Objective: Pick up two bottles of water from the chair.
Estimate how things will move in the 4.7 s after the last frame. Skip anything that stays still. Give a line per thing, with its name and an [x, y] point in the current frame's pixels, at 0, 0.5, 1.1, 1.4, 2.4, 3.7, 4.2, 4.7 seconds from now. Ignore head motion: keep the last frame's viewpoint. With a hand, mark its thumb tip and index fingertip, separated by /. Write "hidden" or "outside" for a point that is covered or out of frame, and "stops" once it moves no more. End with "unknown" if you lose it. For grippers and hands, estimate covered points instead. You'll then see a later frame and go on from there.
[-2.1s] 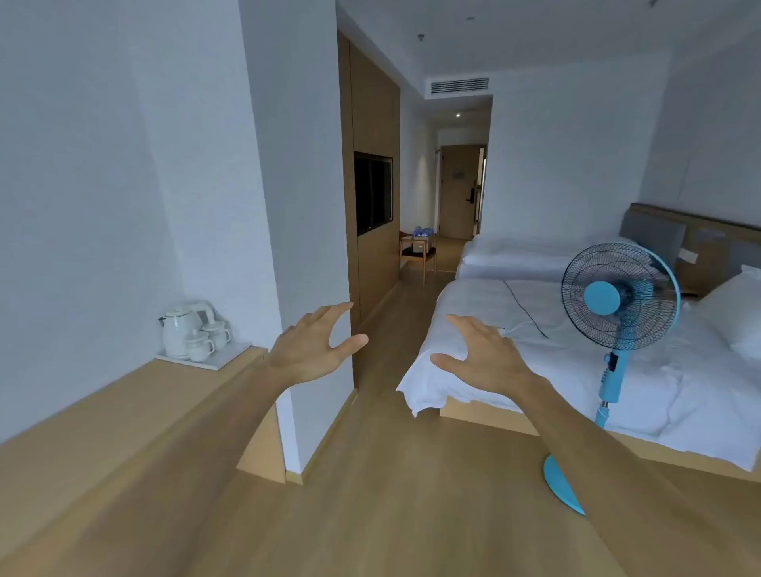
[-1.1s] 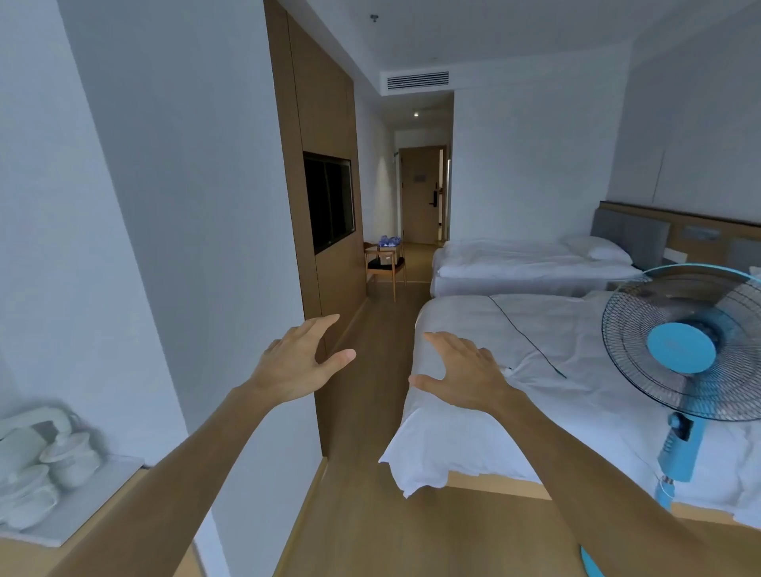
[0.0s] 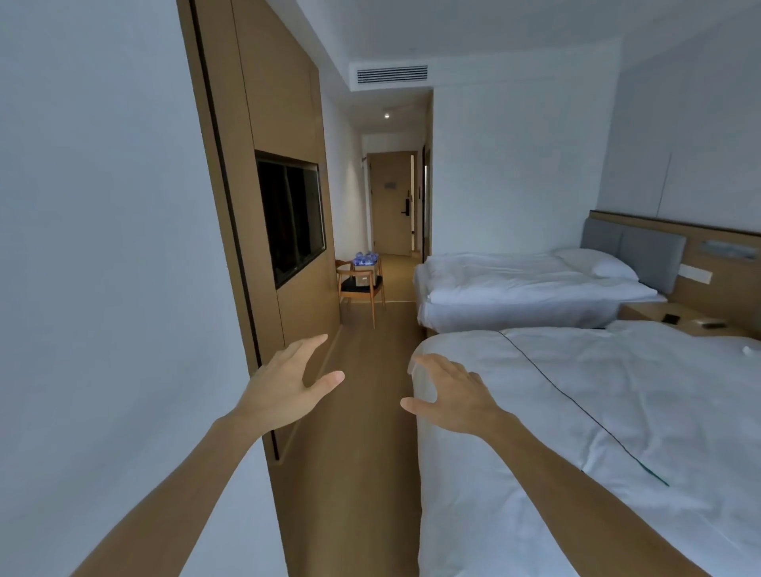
left hand: [343, 369]/[327, 330] [341, 309]/[332, 289] [342, 277]/[335, 264] [342, 262]/[336, 252] [363, 243]/[358, 237] [371, 232]/[369, 229] [371, 234]/[368, 234] [365, 239]/[363, 239]
right hand: [403, 399]/[415, 354] [379, 327]/[389, 303] [370, 290]/[378, 274] [365, 274]/[373, 261] [384, 252]/[387, 243] [385, 239]/[387, 234] [382, 240]/[383, 236] [376, 242]/[376, 240]

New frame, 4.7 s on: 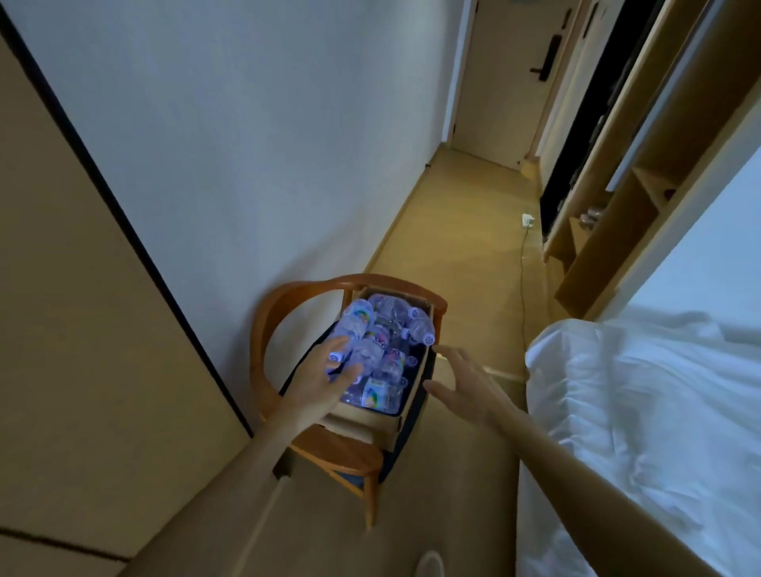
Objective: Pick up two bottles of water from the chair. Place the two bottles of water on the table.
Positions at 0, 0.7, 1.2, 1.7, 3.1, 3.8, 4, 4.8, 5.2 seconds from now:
clear water bottle with purple cap: [351, 328] [351, 328] [350, 327] [353, 308] [287, 252] [145, 347] outside hidden hidden
clear water bottle with purple cap: [367, 353] [367, 353] [367, 353] [366, 347] [364, 272] [209, 296] [98, 397] hidden hidden
left hand: [359, 364]/[350, 342] [339, 347]/[326, 347] [347, 351]/[332, 350] [349, 304]/[347, 306] [283, 214]/[273, 209] [67, 297]/[53, 296] outside unknown
right hand: [425, 381]/[434, 345] [378, 343]/[375, 330] [380, 362]/[384, 353] [352, 374]/[345, 359] [358, 236]/[371, 236] [184, 237]/[207, 230] [32, 335]/[75, 313] unknown

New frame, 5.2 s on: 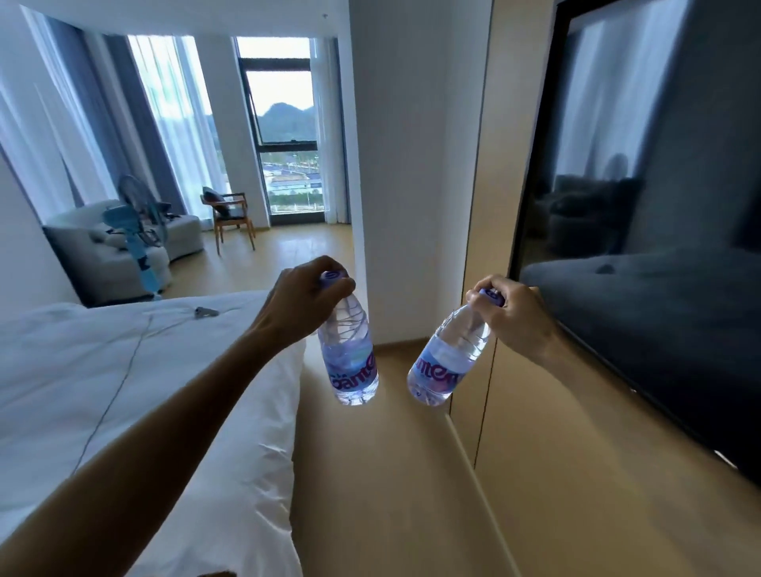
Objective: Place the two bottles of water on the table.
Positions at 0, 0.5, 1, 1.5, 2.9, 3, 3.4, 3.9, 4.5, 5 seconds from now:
clear water bottle with purple cap: [346, 345] [312, 270] [293, 226] [289, 215] [291, 179] [290, 178] [287, 176] [294, 172] [311, 164] [326, 160]
clear water bottle with purple cap: [449, 353] [378, 265] [335, 227] [323, 218] [308, 184] [307, 182] [303, 181] [310, 176] [324, 169] [339, 166]
left hand: [349, 279]/[345, 277] [308, 228]/[302, 227] [293, 201]/[289, 201] [290, 197]/[285, 197] [290, 169]/[288, 171] [288, 168]/[287, 169] [286, 167]/[285, 168] [295, 165]/[294, 166] [312, 159]/[312, 159] [331, 158]/[331, 159]
right hand: [472, 292]/[474, 300] [384, 226]/[387, 229] [340, 199]/[342, 201] [321, 198]/[324, 200] [307, 173]/[309, 174] [306, 171]/[308, 172] [303, 169]/[305, 171] [310, 166]/[312, 167] [325, 160]/[326, 162] [342, 160]/[343, 162]

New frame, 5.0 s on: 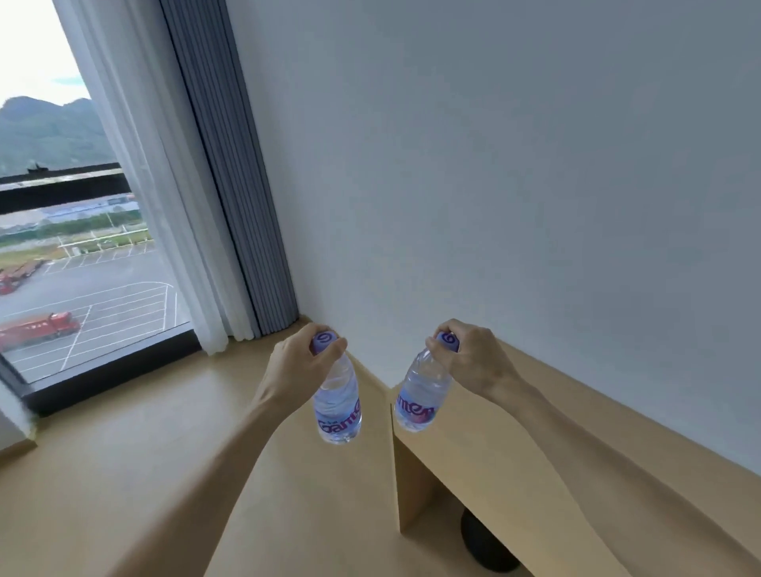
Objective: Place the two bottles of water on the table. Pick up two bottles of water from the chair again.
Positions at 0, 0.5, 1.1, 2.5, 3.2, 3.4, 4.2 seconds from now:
clear water bottle with purple cap: [335, 394] [453, 308] [507, 293] [536, 284] hidden hidden hidden
clear water bottle with purple cap: [423, 387] [517, 323] [549, 315] [558, 302] hidden hidden hidden
left hand: [339, 341]/[338, 344] [458, 289]/[457, 290] [515, 292]/[517, 292] [625, 347]/[632, 345] unknown
right hand: [430, 339]/[435, 346] [523, 294]/[527, 301] [552, 299]/[557, 303] [723, 375]/[719, 383] unknown

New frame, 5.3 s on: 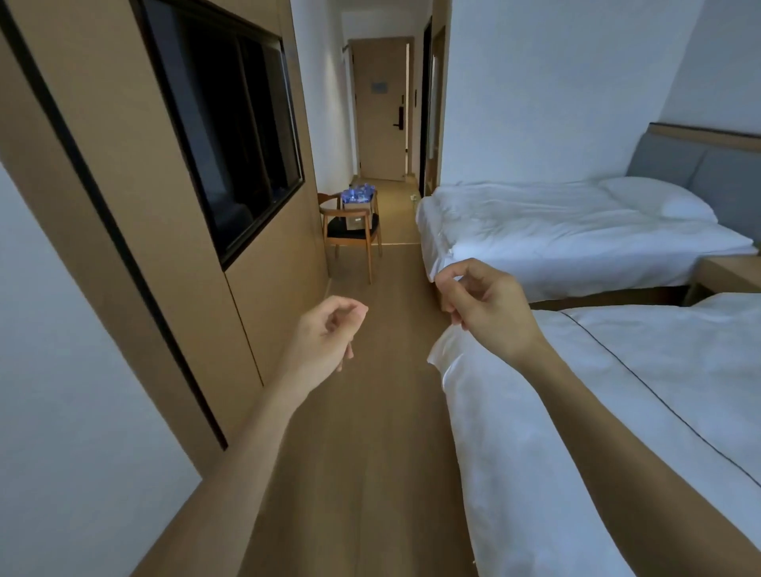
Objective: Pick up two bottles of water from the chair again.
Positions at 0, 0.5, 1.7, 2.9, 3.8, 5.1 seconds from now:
left hand: [362, 309]/[368, 313] [373, 220]/[377, 224] [368, 164]/[368, 161] [350, 159]/[350, 159] [344, 185]/[341, 188] [342, 182]/[341, 180]
right hand: [441, 278]/[438, 286] [415, 188]/[414, 193] [386, 149]/[386, 149] [364, 149]/[363, 149] [355, 163]/[355, 164] [363, 185]/[365, 184]

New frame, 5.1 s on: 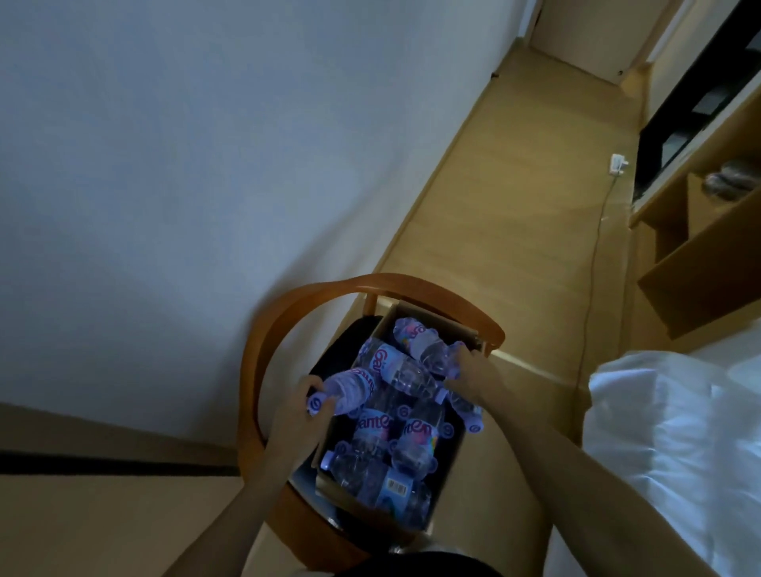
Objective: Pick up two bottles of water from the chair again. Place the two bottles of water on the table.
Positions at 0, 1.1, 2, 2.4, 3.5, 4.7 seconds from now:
clear water bottle with purple cap: [345, 390] [346, 347] outside hidden hidden hidden
clear water bottle with purple cap: [423, 344] [415, 313] [168, 468] hidden hidden hidden
left hand: [333, 399]/[322, 402] [329, 320]/[321, 324] outside unknown
right hand: [444, 382]/[458, 356] [440, 288]/[451, 293] [44, 471]/[58, 462] unknown

